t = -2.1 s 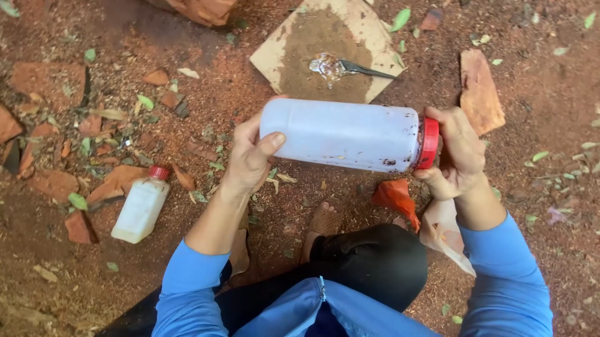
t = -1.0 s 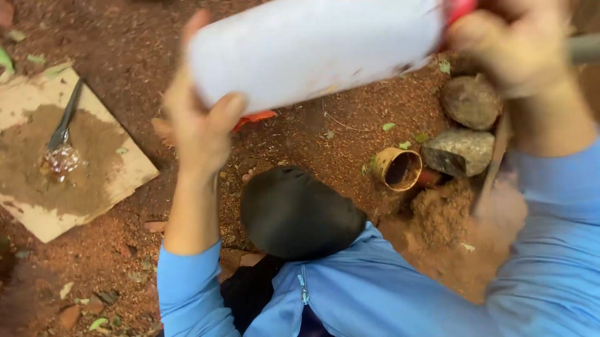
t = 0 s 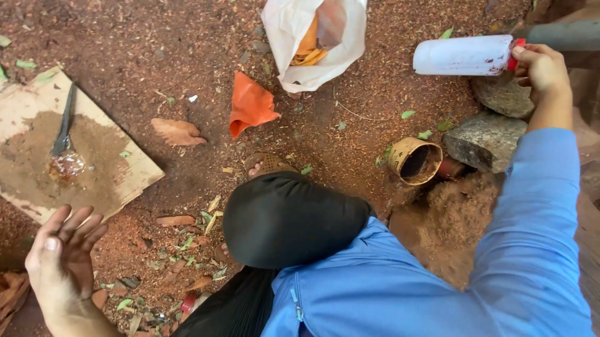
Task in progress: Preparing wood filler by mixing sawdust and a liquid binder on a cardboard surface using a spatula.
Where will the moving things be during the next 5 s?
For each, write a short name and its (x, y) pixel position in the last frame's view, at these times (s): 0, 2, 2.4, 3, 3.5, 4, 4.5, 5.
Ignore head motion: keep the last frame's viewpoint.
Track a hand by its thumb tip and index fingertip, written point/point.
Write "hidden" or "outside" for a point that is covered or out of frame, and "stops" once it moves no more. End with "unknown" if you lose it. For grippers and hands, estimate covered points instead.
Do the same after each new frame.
tall translucent bottle with red cap: (469, 56) (460, 74) (460, 69) (462, 62) (356, 131) stops
rectangular white plastic bottle: (199, 304) (199, 304) (199, 304) (199, 304) (199, 304) (230, 323) (205, 328) (164, 252)
red screw cap: (188, 304) (188, 304) (188, 304) (188, 304) (188, 304) (202, 311) (175, 301) (146, 216)
right hand: (520, 47)/(516, 47) (450, 80)/(454, 86) (430, 72)/(469, 80) (424, 72)/(471, 68) (283, 146)/(290, 143) (180, 205)/(175, 197) outside/(159, 334) (72, 277)/(97, 283)

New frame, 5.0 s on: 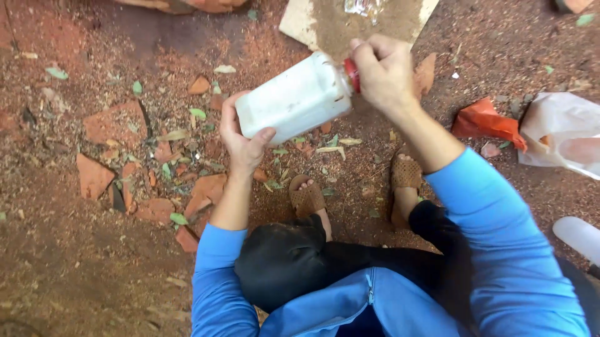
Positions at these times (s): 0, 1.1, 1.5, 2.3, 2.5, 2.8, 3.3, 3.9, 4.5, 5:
rectangular white plastic bottle: (293, 99) (308, 69) (279, 53) (325, 24) (327, 22) (324, 4) outside outside outside outside
red screw cap: (353, 75) (390, 57) (465, 16) (451, 38) (442, 45) (431, 56) stops
left hand: (272, 126)/(248, 92) (245, 73)/(273, 66) (202, 68)/(227, 53) (339, 13)/outside (353, 20)/outside (350, 31)/outside (361, 38)/outside (388, 162)/(387, 162) (369, 161)/(369, 163) (393, 165)/(390, 167)
right hand: (355, 43)/(355, 68) (396, 58)/(395, 47) (459, 59)/(466, 3) (450, 56)/(460, 28) (447, 62)/(458, 27) (418, 47)/outside (339, 37)/outside outside outside outside

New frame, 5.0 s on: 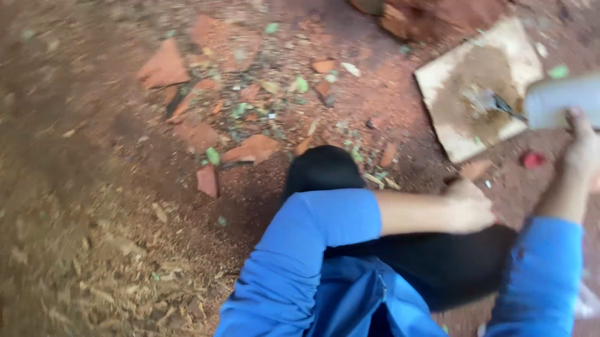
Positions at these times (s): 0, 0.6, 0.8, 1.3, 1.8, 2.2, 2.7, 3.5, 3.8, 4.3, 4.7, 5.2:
rectangular white plastic bottle: (567, 101) (588, 94) (596, 98) (597, 98) outside outside (593, 98) (584, 102) (578, 104) (578, 101) (556, 80) (540, 73)
left hand: (482, 217)/(472, 217) (452, 213)/(446, 214) (448, 213)/(445, 214) (447, 220)/(446, 213) (448, 207)/(453, 203) (447, 218)/(453, 216) (442, 217)/(443, 216) (429, 211)/(437, 206) (428, 213)/(426, 210) (436, 191)/(447, 182) (504, 107)/(593, 29) (510, 87)/(562, 30)
right hand: (576, 109)/(578, 112) (566, 109)/outside (573, 112)/outside (574, 112)/outside (583, 116)/outside (574, 116)/outside (565, 113)/outside (557, 118)/outside (556, 117)/outside (557, 113)/outside (531, 111)/(591, 68) (535, 111)/(540, 102)

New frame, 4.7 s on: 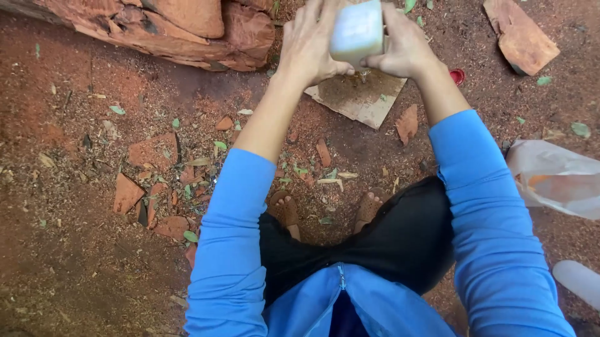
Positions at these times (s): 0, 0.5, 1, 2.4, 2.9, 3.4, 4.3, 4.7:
rectangular white plastic bottle: (357, 34) (343, 37) (346, 33) (364, 22) (379, 25) (384, 17) (382, 29) (382, 32)
dark metal spatula: (383, 63) (383, 63) (384, 65) (394, 66) (395, 73) (378, 84) (371, 87) (372, 85)
left hand: (347, 75)/outside (334, 60)/(321, 4) (337, 49)/(322, 1) (357, 29)/outside (370, 34)/outside (374, 23)/outside (376, 34)/outside (376, 35)/outside
right hand: (366, 65)/(371, 8) (417, 43)/(416, 34) (404, 71)/(412, 63) (408, 77)/(409, 78) (406, 82)/(408, 83) (389, 102)/(391, 99) (380, 96)/(382, 99) (382, 94)/(383, 94)

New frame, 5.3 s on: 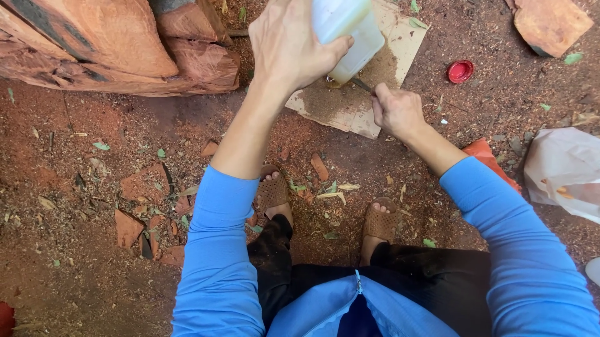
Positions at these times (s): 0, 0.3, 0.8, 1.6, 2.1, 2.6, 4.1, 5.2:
rectangular white plastic bottle: (349, 36) (346, 35) (346, 33) (369, 25) (357, 12) (358, 11) (327, 31) (351, 19)
dark metal spatula: (363, 85) (362, 89) (364, 90) (368, 98) (360, 94) (362, 98) (379, 82) (373, 85)
left hand: (342, 40)/outside (339, 37)/outside (338, 36)/outside (363, 41)/outside (347, 39)/outside (351, 41)/outside (319, 32)/(281, 1) (354, 39)/outside
right hand: (380, 92)/(380, 96) (382, 99)/(381, 97) (388, 103)/(387, 99) (393, 110)/(395, 105) (385, 105)/(386, 101) (387, 109)/(389, 105) (404, 98)/(403, 100) (396, 98)/(398, 100)

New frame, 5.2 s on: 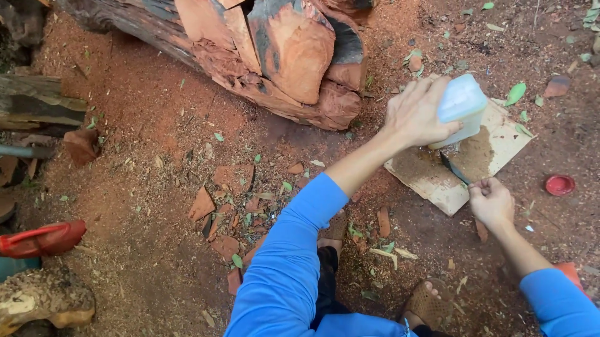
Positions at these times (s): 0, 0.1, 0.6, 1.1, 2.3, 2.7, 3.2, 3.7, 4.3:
rectangular white plastic bottle: (459, 110) (458, 110) (461, 107) (462, 111) (408, 141) (411, 142) (408, 151) (414, 147) (392, 153)
dark metal spatula: (456, 170) (455, 170) (460, 170) (465, 186) (464, 172) (462, 174) (459, 166) (464, 176) (468, 185)
left hand: (457, 125)/(446, 78) (456, 127)/(445, 78) (458, 123)/(447, 77) (459, 121)/(444, 79) (395, 135)/(374, 138) (400, 135)/(380, 142) (393, 143)/(378, 155) (388, 137)/(393, 157) (366, 150)/(378, 160)
right hand: (475, 189)/(477, 192) (475, 189)/(476, 192) (480, 190)/(482, 193) (484, 208)/(485, 207) (474, 194)/(476, 188) (470, 193)/(469, 189) (469, 188)/(468, 189) (477, 195)/(480, 197) (556, 210)/(577, 199)

